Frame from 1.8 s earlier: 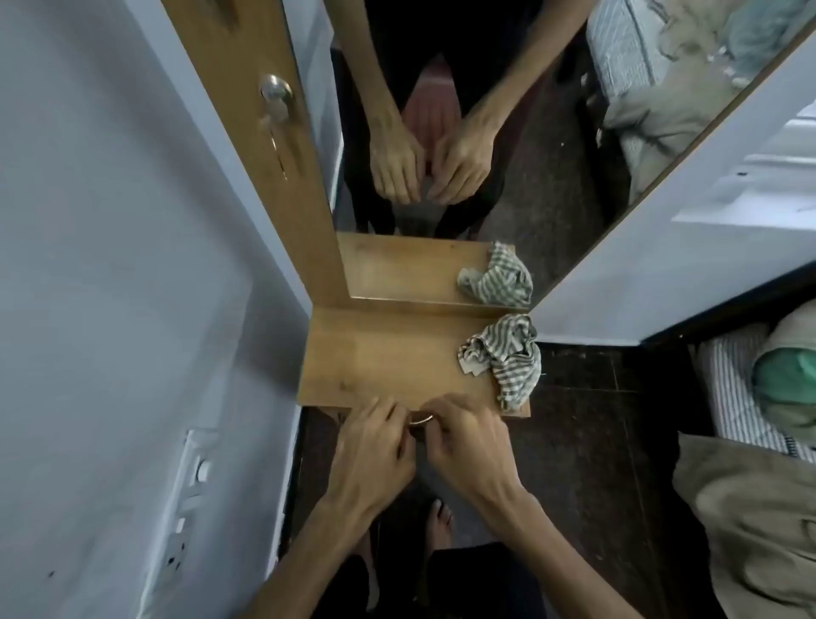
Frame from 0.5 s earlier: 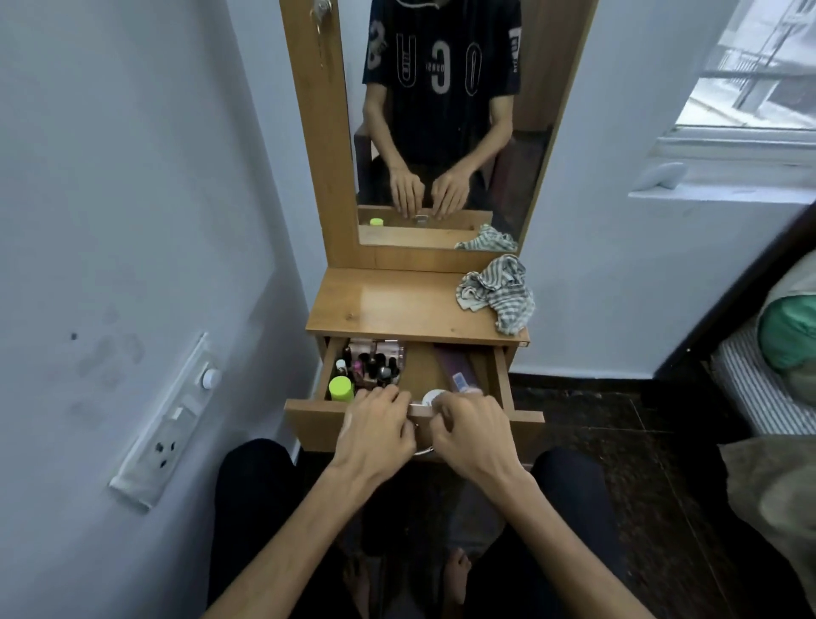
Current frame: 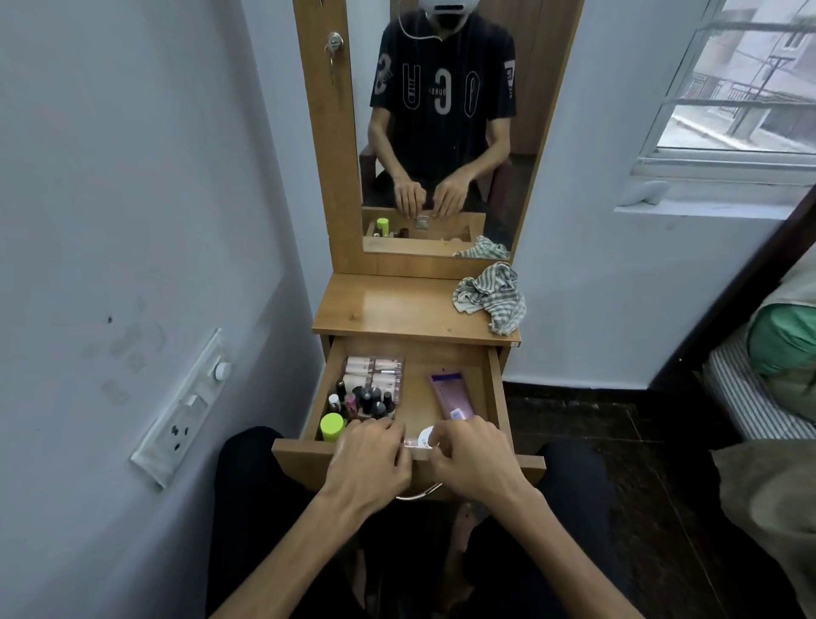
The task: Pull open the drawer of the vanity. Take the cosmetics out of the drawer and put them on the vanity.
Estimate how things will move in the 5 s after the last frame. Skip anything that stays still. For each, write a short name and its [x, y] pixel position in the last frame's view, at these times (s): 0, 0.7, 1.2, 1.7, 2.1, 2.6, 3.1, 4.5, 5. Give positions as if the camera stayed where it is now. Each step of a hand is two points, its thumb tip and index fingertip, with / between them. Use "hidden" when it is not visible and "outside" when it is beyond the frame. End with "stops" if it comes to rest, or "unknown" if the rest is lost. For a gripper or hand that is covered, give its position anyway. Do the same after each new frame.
clear plastic cosmetics case: [372, 375] [372, 375] [366, 347] [367, 349] [383, 334] [357, 268] [346, 263] [341, 254] [341, 254]
yellow nail polish bottle: hidden hidden [341, 399] [341, 399] [341, 399] [341, 399] [341, 399] [339, 389] [325, 293]
glittery nail polish bottle with black cap: hidden hidden [374, 403] [374, 403] [374, 403] [374, 403] [374, 403] [374, 396] [348, 287]
left hand: [403, 443]/[399, 447] [381, 393]/[379, 402] [327, 353]/[333, 356] [327, 355]/[333, 358] [335, 349]/[343, 344] [350, 309]/[339, 282] [344, 298]/[333, 273] [339, 385]/[348, 379] [325, 283]/[330, 275]
right hand: [433, 443]/[427, 440] [413, 392]/[414, 405] [387, 368]/[396, 379] [384, 367]/[402, 375] [415, 356]/[418, 361] [390, 290]/[393, 295] [376, 280]/[379, 292] [380, 393]/[374, 389] [347, 283]/[350, 282]

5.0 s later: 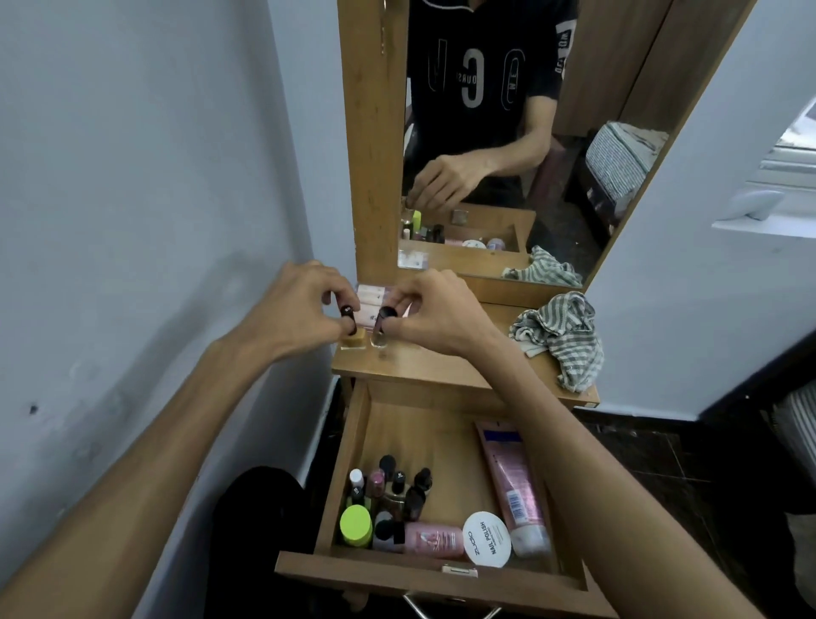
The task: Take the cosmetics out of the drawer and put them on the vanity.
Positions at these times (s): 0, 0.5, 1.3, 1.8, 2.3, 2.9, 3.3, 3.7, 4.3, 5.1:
brown nail polish bottle with black cap: [386, 467] [386, 467] [386, 467] [393, 464] [401, 336] [393, 328] stops
nail polish bottle with white label: [423, 481] [423, 481] [424, 479] [427, 463] [431, 343] [410, 335] stops
square beige nail polish bottle: [396, 491] [396, 491] [396, 491] [396, 491] [396, 491] [396, 491] [396, 491] [398, 483] [411, 385] [402, 346]
black cosmetic stick: [414, 502] [414, 502] [414, 502] [414, 502] [414, 502] [414, 502] [414, 502] [414, 501] [431, 397] [423, 346]
left hand: [353, 322]/[360, 310] [354, 319]/[365, 303] [368, 454]/[409, 452] [375, 456]/[410, 453] [402, 348]/[403, 335] [393, 330]/[398, 312] [396, 354]/[400, 351] [396, 484]/[406, 464] [405, 386]/[410, 375] [401, 335]/[406, 306]
right hand: [382, 325]/[387, 322] [374, 328]/[376, 318] [440, 482]/[417, 468] [431, 462]/[421, 456] [436, 342]/[430, 336] [412, 331]/[409, 327] [426, 363]/[426, 345] [415, 518]/[418, 481] [430, 404]/[437, 393] [421, 352]/[425, 320]

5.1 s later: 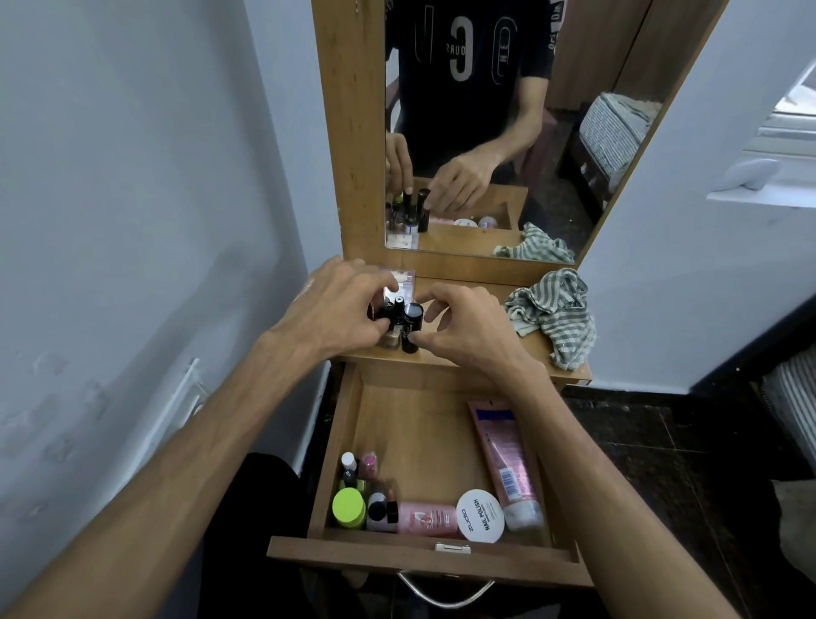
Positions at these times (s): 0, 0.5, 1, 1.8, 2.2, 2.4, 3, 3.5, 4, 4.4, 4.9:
small dark bottle with white cap: [348, 467] [348, 467] [350, 466] [356, 329] stops
pink lip balm tube: [369, 466] [369, 466] [375, 456] [377, 340] [371, 333] stops
lime green bottle: [349, 508] [349, 508] [349, 508] [349, 508] [349, 508] [349, 508] [348, 510] [346, 502] [341, 388] [326, 338] [325, 326]
green nail polish bottle: hidden hidden [349, 482] [349, 482] [349, 482] [349, 482] hidden hidden [392, 394] [414, 357] [445, 347]
left hand: [389, 317]/[393, 288] [346, 440]/[361, 430] [353, 459]/[354, 451] [354, 324]/[356, 320] [357, 320]/[363, 306] [350, 321]/[361, 297] [361, 517]/[348, 490] [353, 512]/[349, 485] [346, 392]/[344, 367] [333, 332]/[331, 309] [334, 319]/[333, 296]
right hand: [410, 334]/[413, 302] [397, 461]/[377, 443] [375, 455]/[372, 453] [372, 331]/[373, 323] [366, 325]/[365, 309] [372, 332]/[370, 297] [382, 483]/[355, 462] [374, 476]/[367, 476] [400, 389]/[394, 383] [416, 350]/[416, 341] [447, 341]/[446, 336]

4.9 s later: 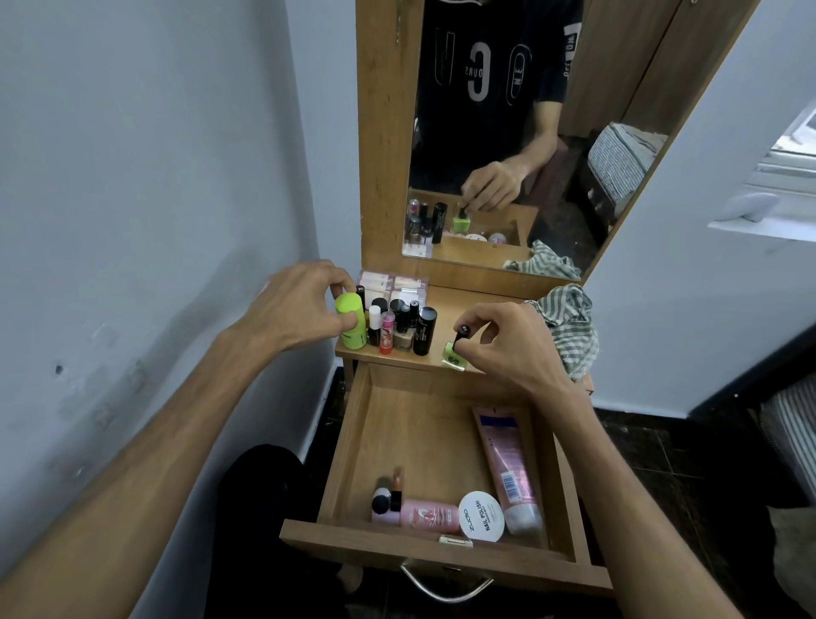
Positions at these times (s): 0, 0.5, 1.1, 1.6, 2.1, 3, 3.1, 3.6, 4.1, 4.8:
green nail polish bottle: [458, 348] [447, 290] [440, 276] stops
clear nail polish bottle with black cap: [381, 502] [381, 502] [381, 502] [387, 497] [382, 471] [466, 301] [460, 292] [440, 284] [444, 290] [447, 295]
slim lip gloss with black cap: [396, 491] [396, 491] [396, 491] [396, 491] [409, 478] [493, 318] [490, 304] [445, 305] [440, 316] [440, 316]
left hand: [355, 317]/[354, 296] [352, 313]/[349, 283] [384, 442]/[387, 437] [393, 505]/[389, 487] [393, 479]/[401, 475] [471, 292]/[476, 287] [464, 283]/[468, 278] [436, 287]/[443, 280] [438, 271]/[445, 269] [398, 512]/[408, 486]
right hand: [460, 343]/[458, 338] [448, 275]/[453, 279] [445, 276]/[453, 265] [417, 508]/[410, 477] [394, 486]/[411, 483] [491, 318]/[486, 307] [489, 307]/[482, 294] [441, 311]/[445, 289] [448, 314]/[455, 286] [491, 518]/[470, 489]

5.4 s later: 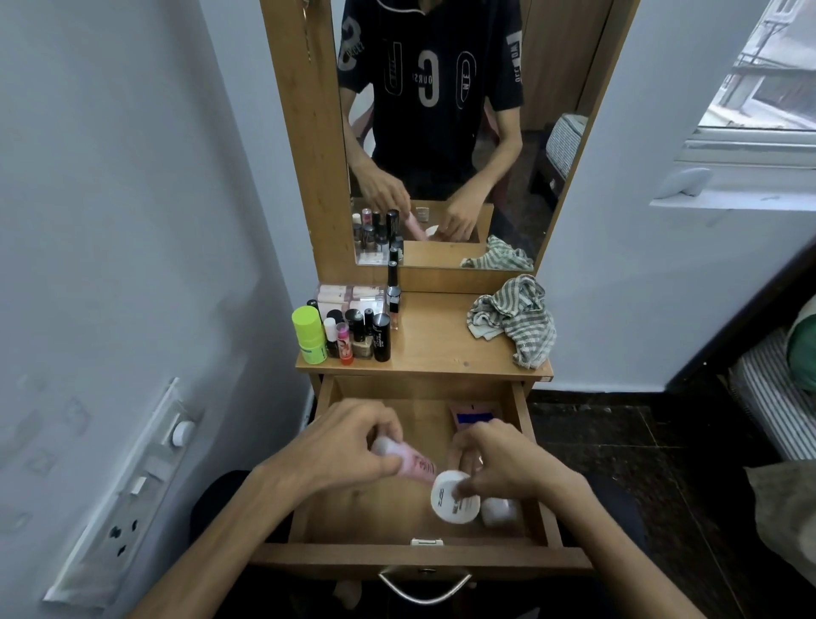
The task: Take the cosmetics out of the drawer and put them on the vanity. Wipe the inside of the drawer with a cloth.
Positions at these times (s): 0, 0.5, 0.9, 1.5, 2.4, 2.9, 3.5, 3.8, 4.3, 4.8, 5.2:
striped cloth: [516, 316] [516, 316] [516, 316] [516, 316] [516, 316] [516, 316] [516, 316] [502, 318] [468, 408] [444, 421] [345, 458]
small pink bottle with pale cap: [405, 461] [427, 304] [420, 273] stops
round white jar: [455, 496] [459, 321] [450, 296] stops
pink lotion tube: [482, 440] [482, 440] [482, 440] [482, 440] [463, 441] [455, 280] [432, 284] stops
left hand: [396, 459]/[397, 448] [428, 297]/[435, 279] [422, 265]/[420, 252] [420, 254]/[417, 241] [427, 344]/[428, 336] [447, 273]/[436, 247] [444, 345]/[450, 334] [403, 397]/[410, 393] [341, 422]/[319, 399] [322, 439]/[316, 418] [327, 426]/[321, 407]
right hand: [454, 492]/[450, 468] [464, 313]/[475, 310] [459, 287]/[463, 284] [463, 311]/[463, 318] [443, 464]/[462, 402] [413, 323]/[450, 288] [491, 299]/[517, 267] [505, 328]/[509, 308] [471, 422]/[488, 373] [431, 417]/[469, 398] [331, 442]/[349, 405]

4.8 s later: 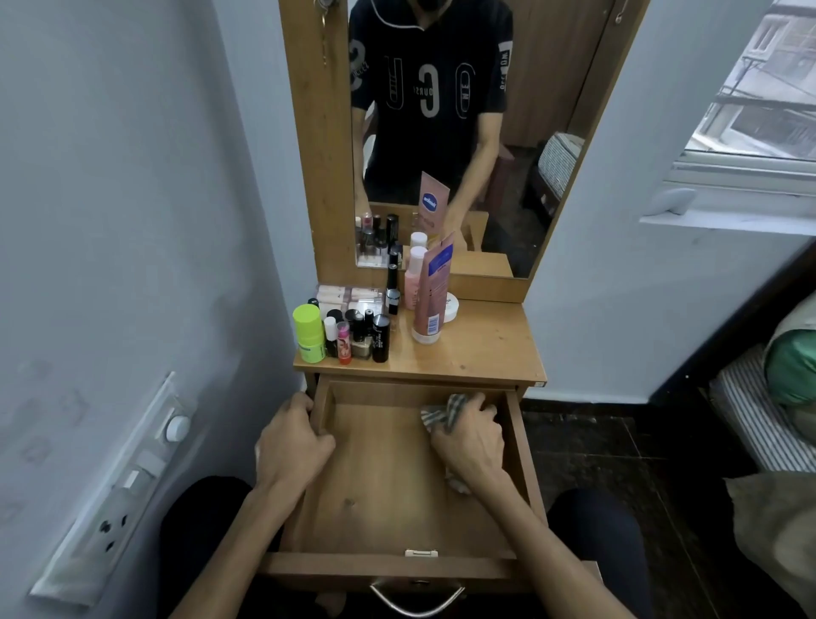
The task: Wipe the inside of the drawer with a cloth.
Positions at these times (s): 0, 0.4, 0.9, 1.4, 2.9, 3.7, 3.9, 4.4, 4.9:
striped cloth: [446, 421] [344, 455] [424, 522] [400, 440] outside [771, 546] [643, 453] [606, 520] outside
left hand: [321, 436]/[316, 416] [326, 424]/[320, 404] [326, 462]/[331, 413] [377, 449]/[393, 406] [309, 575]/[296, 559] [558, 438]/[552, 423] [512, 417]/[512, 405] [491, 490]/[505, 491] [553, 534]/[553, 544]
right hand: [430, 419]/[467, 401] [329, 440]/[348, 404] [424, 505]/[440, 475] [390, 449]/[401, 406] [312, 578]/[308, 560] [568, 440]/[557, 431] [526, 428]/[519, 409] [519, 484]/[509, 476] [597, 555]/[580, 548]

